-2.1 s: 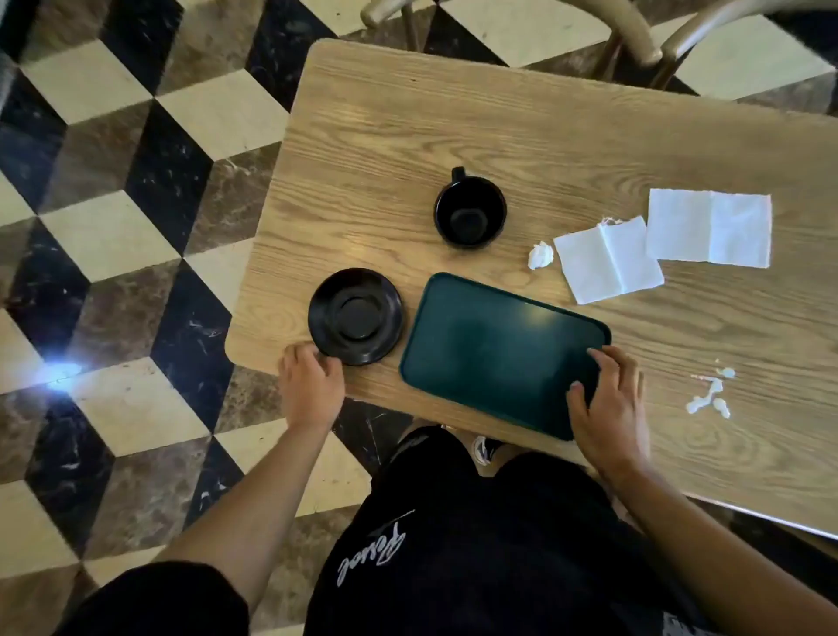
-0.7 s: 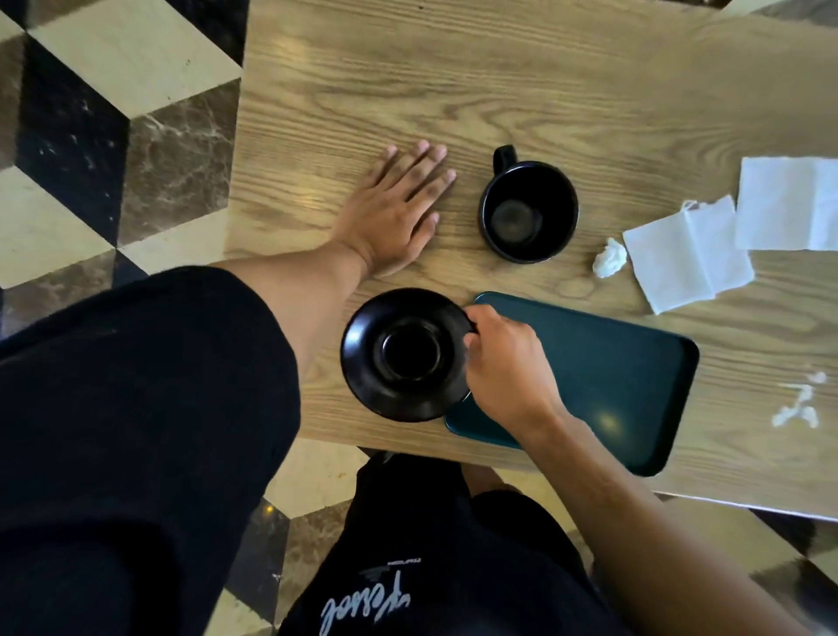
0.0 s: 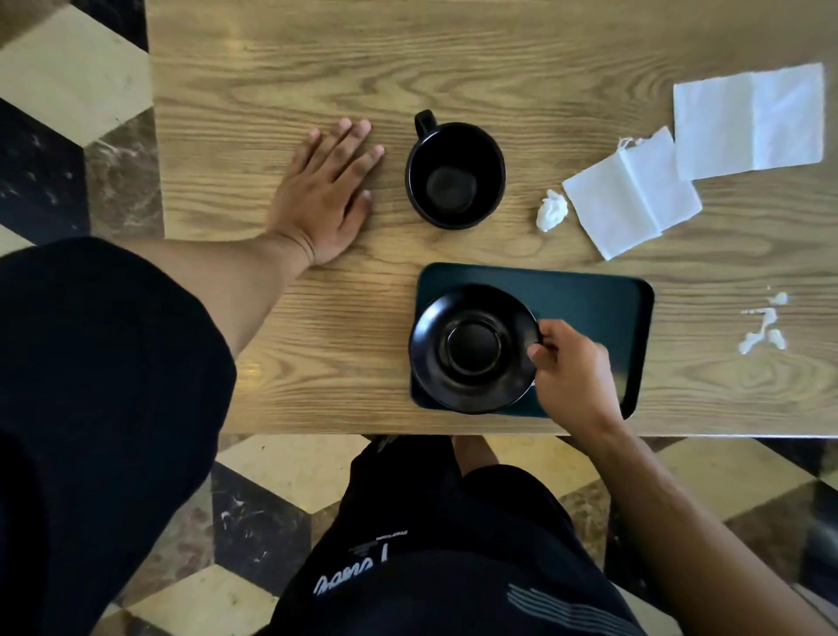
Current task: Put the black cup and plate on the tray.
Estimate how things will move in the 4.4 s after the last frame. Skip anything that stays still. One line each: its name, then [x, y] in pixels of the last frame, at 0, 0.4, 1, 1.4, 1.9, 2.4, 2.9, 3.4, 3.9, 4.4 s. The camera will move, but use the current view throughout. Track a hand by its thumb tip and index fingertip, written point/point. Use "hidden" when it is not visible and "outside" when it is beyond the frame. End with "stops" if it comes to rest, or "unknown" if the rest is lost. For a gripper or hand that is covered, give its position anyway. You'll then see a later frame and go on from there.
black cup: [454, 176] [454, 176] [454, 176] [454, 176] [456, 176] [456, 176] [484, 178] [608, 287] [589, 314] [584, 308]
left hand: [366, 186]/[373, 143] [366, 187]/[373, 142] [366, 186]/[371, 141] [365, 187]/[370, 141] [365, 188]/[371, 142] [365, 189]/[371, 143] [363, 189]/[369, 143] [374, 190]/[367, 149] [484, 170]/[477, 117] [478, 172]/[475, 119]
right hand: [542, 347]/[529, 337] [534, 343]/[525, 338] [533, 354]/[530, 367] [522, 334]/[529, 352] [493, 206]/[498, 178] [489, 220]/[489, 177] [520, 222]/[510, 177] [639, 326]/[637, 271] [623, 339]/[616, 292] [621, 330]/[609, 283]

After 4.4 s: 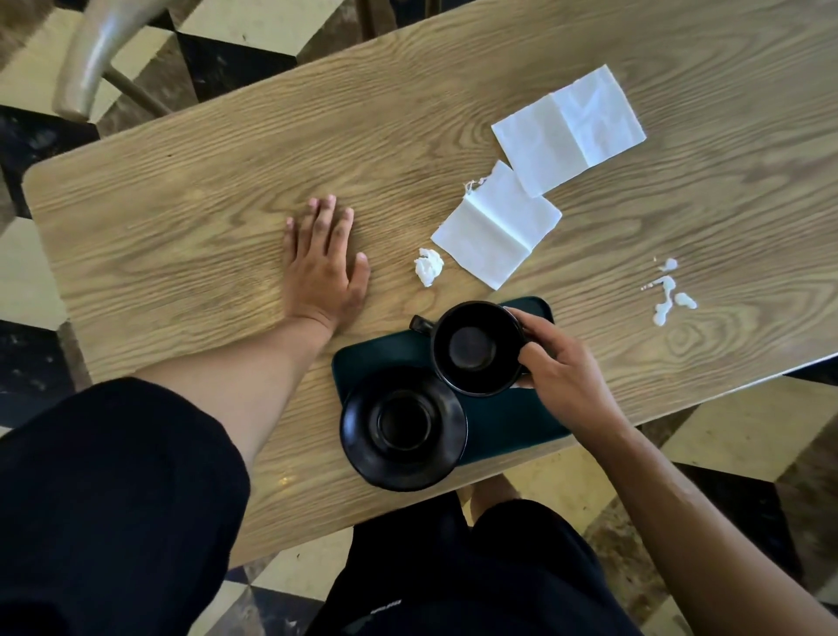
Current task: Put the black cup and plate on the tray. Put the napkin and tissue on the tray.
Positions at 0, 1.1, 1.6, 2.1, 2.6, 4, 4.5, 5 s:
white paper napkin: [496, 226] [488, 224] [510, 224] [585, 364] [518, 417] [540, 392] stops
right hand: [526, 352]/[498, 314] [508, 242]/[517, 218] [537, 235]/[539, 224] [592, 344]/[597, 334] [521, 391]/[523, 373] [553, 399]/[546, 382] [592, 194]/[591, 180] [583, 150]/[582, 150]

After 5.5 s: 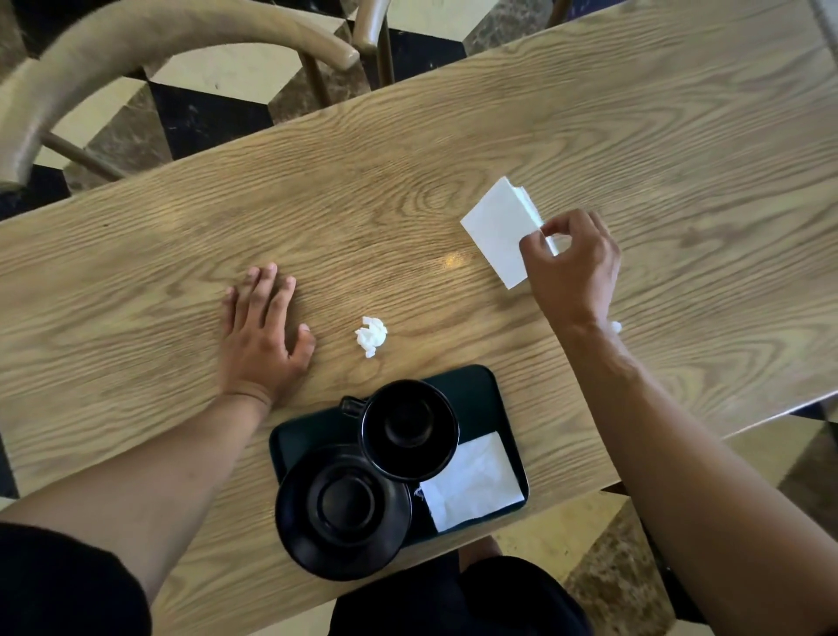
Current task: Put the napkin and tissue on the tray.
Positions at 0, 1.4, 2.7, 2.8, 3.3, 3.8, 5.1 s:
white paper napkin: [505, 231] [480, 501] [465, 492] stops
crumpled white tissue: [371, 336] [371, 336] [371, 336] [371, 336] [371, 336] [371, 336] [428, 323]
right hand: [540, 236]/[542, 237] [495, 475]/[481, 464] [517, 479]/[506, 460] [512, 485]/[500, 463] [485, 489]/[479, 475] [445, 515]/[452, 467] [427, 335]/[426, 310]

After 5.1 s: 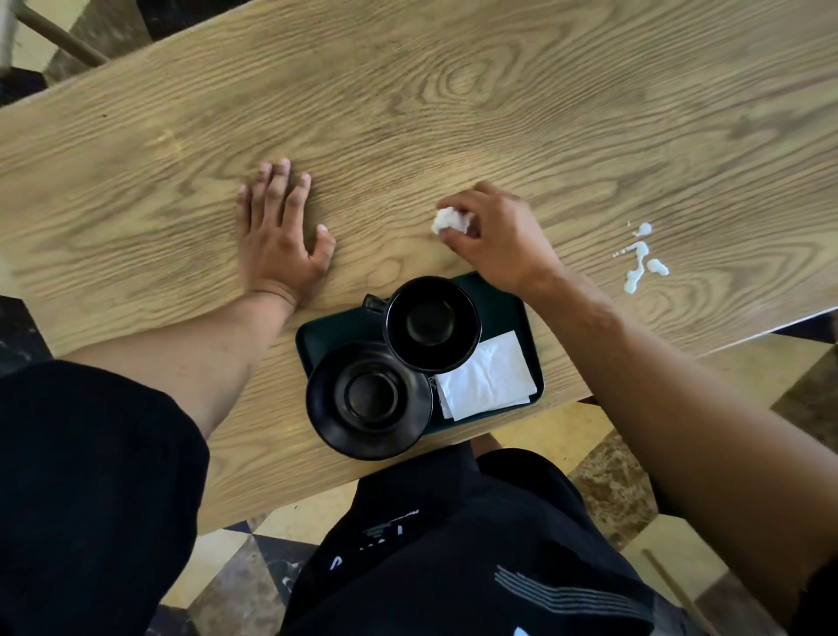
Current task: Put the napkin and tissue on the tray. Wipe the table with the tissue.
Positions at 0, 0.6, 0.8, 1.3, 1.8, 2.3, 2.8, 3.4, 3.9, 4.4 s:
white paper napkin: [486, 376] [486, 376] [486, 376] [486, 376] [486, 376] [486, 376] [491, 386] [498, 393] [626, 358] [677, 341]
crumpled white tissue: [450, 220] [491, 316] [488, 320] [493, 336] [493, 325] stops
left hand: [317, 226]/[296, 177] [316, 224]/[294, 177] [316, 224]/[293, 177] [316, 224]/[293, 177] [316, 224]/[294, 176] [316, 225]/[294, 176] [316, 225]/[293, 177] [319, 225]/[295, 174] [442, 182]/[438, 143] [580, 175]/[588, 117]
right hand: [449, 234]/[448, 209] [491, 324]/[494, 307] [485, 328]/[489, 309] [493, 344]/[499, 320] [519, 346]/[521, 325] [513, 350]/[518, 345] [524, 355]/[527, 352] [539, 372]/[542, 370] [641, 317]/[647, 307] [654, 337]/[681, 321]

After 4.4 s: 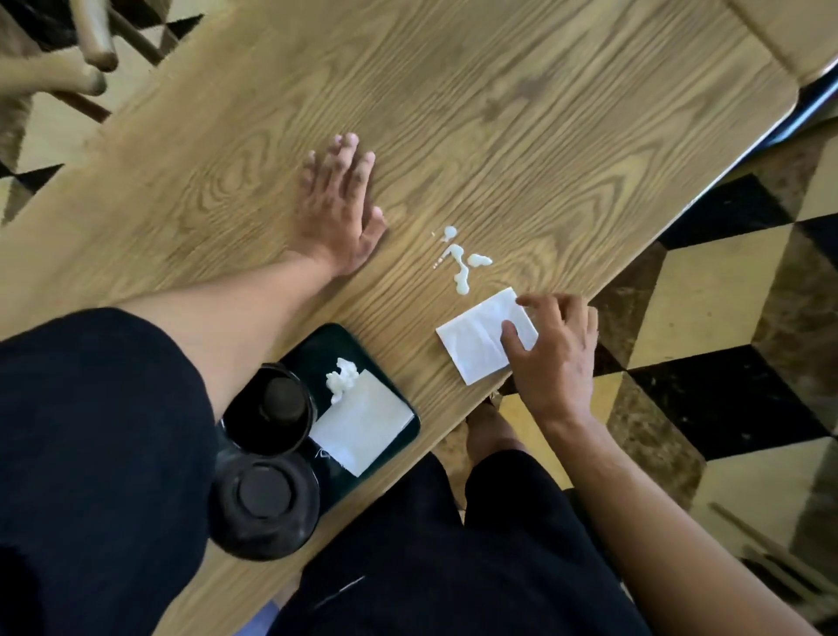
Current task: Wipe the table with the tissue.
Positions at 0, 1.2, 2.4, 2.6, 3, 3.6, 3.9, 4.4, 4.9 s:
white paper napkin: [486, 336] [492, 294] [437, 284] [449, 260] [452, 294] [458, 314] [518, 219] [501, 187] [502, 192]
right hand: [502, 328]/[523, 302] [504, 287]/[488, 280] [441, 293]/[434, 292] [459, 259]/[451, 256] [451, 303]/[446, 297] [470, 312]/[463, 308] [516, 230]/[512, 222] [484, 208]/[491, 201] [495, 212]/[498, 204]

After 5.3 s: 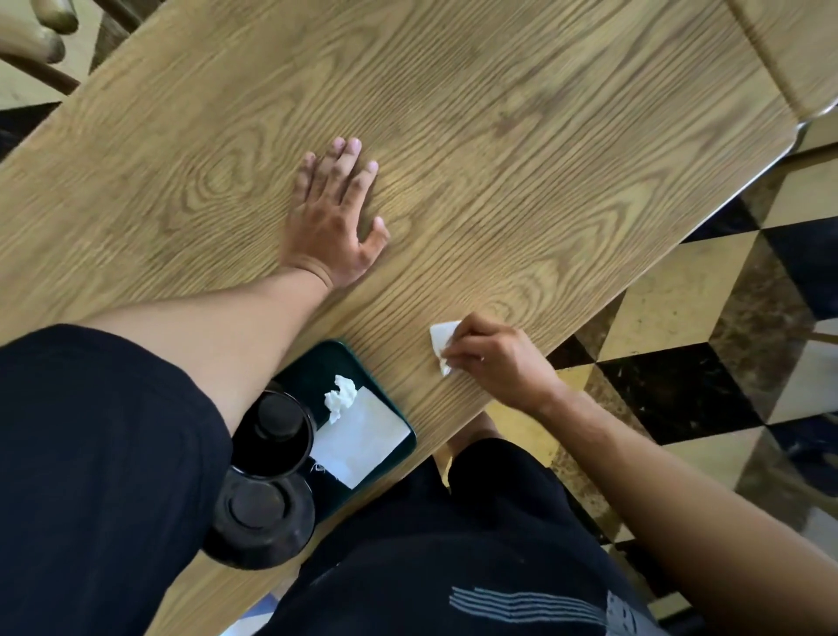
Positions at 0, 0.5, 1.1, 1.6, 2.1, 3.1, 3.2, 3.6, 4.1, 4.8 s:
white paper napkin: [444, 342] [424, 337] [516, 239] [518, 244] [423, 354] [325, 376] [336, 372] stops
left hand: [375, 214]/[362, 162] [375, 214]/[362, 161] [374, 214]/[361, 160] [376, 215]/[361, 161] [364, 218]/[353, 167] [203, 283]/[177, 237] [204, 283]/[177, 237] [204, 281]/[177, 236] [204, 285]/[180, 239] [188, 577]/[145, 557]
right hand: [452, 361]/[448, 356] [429, 347]/[431, 344] [522, 248]/[525, 249] [525, 252]/[527, 248] [426, 360]/[423, 349] [326, 368]/[305, 358] [333, 369]/[316, 356] [384, 431]/[390, 429] [382, 423]/[392, 420] [447, 425]/[429, 377]

